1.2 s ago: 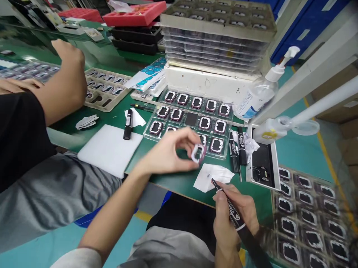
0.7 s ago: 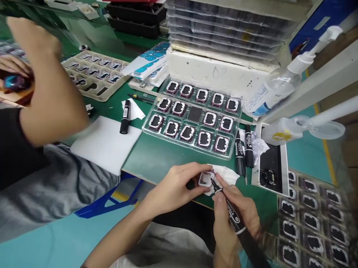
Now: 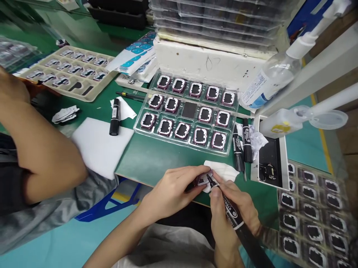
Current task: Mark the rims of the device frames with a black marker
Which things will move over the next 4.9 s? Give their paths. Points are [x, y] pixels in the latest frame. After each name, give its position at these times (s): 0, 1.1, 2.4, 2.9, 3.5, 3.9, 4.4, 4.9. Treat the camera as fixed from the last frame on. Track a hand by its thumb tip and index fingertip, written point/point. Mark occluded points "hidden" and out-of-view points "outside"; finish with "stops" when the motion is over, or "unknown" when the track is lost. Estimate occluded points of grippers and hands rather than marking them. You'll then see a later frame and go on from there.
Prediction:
black marker: [238, 225] [237, 232] [243, 231] [242, 224] [246, 233] [247, 232] [244, 228] [240, 225]
purple and white device frame: [203, 179] [202, 182] [201, 175] [191, 109] stops
purple and white device frame: [205, 115] [205, 115] [205, 115] [205, 115] [208, 115] [208, 112] [207, 180] [206, 180]
left hand: [206, 185]/[212, 170] [204, 188]/[211, 173] [204, 183]/[208, 163] [194, 112]/[197, 102] [206, 115]/[208, 110] [208, 119]/[214, 108] [208, 188]/[216, 172] [206, 186]/[215, 172]
right hand: [213, 183]/[211, 181] [207, 192]/[212, 187] [219, 193]/[217, 196] [220, 196]/[223, 198] [223, 198]/[228, 198] [224, 197]/[229, 198] unknown

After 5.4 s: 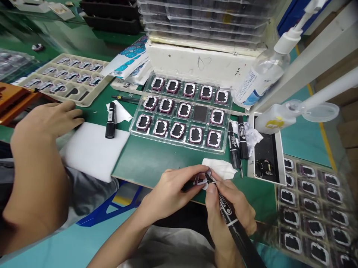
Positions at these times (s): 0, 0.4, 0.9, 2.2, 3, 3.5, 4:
black marker: [233, 222] [232, 224] [236, 225] [241, 224] [241, 222] [240, 223] [239, 225]
purple and white device frame: [201, 179] [201, 179] [202, 179] [202, 112] stops
purple and white device frame: [218, 116] [218, 116] [218, 116] [218, 116] [208, 122] [198, 170] [200, 178]
left hand: [201, 184]/[208, 169] [200, 183]/[208, 170] [201, 183]/[207, 169] [207, 116]/[211, 104] [210, 115]/[221, 110] [205, 182]/[206, 161] [203, 185]/[210, 169]
right hand: [206, 187]/[212, 183] [207, 186]/[210, 182] [207, 188]/[212, 187] [219, 193]/[223, 191] [219, 188]/[217, 190] unknown

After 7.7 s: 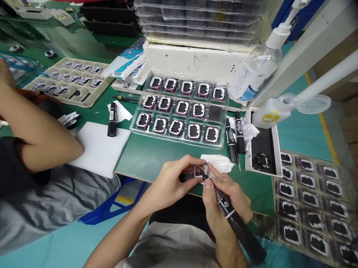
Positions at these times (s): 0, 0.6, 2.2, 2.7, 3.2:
black marker: hidden [223, 222] [231, 204] stops
purple and white device frame: [200, 171] [197, 171] [215, 111] stops
purple and white device frame: [156, 83] [156, 83] [154, 80] [155, 86] [195, 166]
left hand: [202, 177]/[205, 165] [201, 179]/[197, 168] [158, 87]/[156, 84] [170, 97]/[170, 98] [205, 176]/[206, 156]

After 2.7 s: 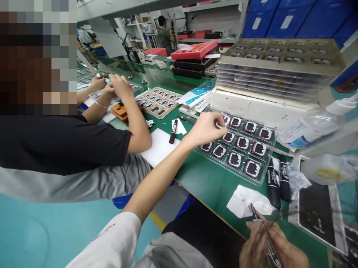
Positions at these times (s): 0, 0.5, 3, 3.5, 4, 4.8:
purple and white device frame: [220, 123] [235, 192] [236, 199] [235, 200] [220, 149] hidden
left hand: [223, 129]/[223, 130] [240, 208]/[245, 188] [241, 214]/[241, 193] [239, 210]/[240, 196] [225, 156]/[223, 140] [222, 121]/[220, 114]

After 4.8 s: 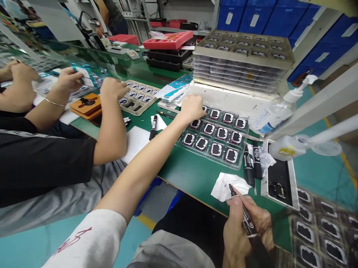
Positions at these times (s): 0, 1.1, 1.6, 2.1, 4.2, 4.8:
purple and white device frame: [204, 110] [213, 181] [214, 183] [214, 184] [216, 182] [215, 160]
left hand: [203, 113]/[200, 106] [223, 195]/[218, 177] [218, 190]/[219, 178] [217, 191]/[218, 180] [216, 190]/[219, 178] [218, 173]/[219, 154]

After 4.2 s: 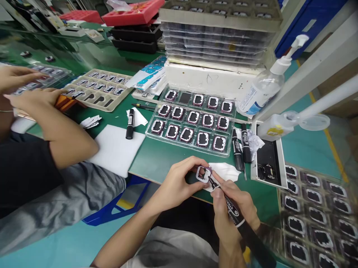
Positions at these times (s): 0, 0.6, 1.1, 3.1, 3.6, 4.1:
black marker: hidden [239, 215] [237, 213] [236, 218] [234, 217] [232, 216]
purple and white device frame: [204, 174] [197, 153] [193, 131] [184, 98] stops
purple and white device frame: [199, 100] [199, 100] [199, 100] [204, 177] stops
left hand: [206, 182]/[208, 169] [204, 166]/[203, 144] [200, 139]/[199, 119] [206, 181]/[210, 171] stops

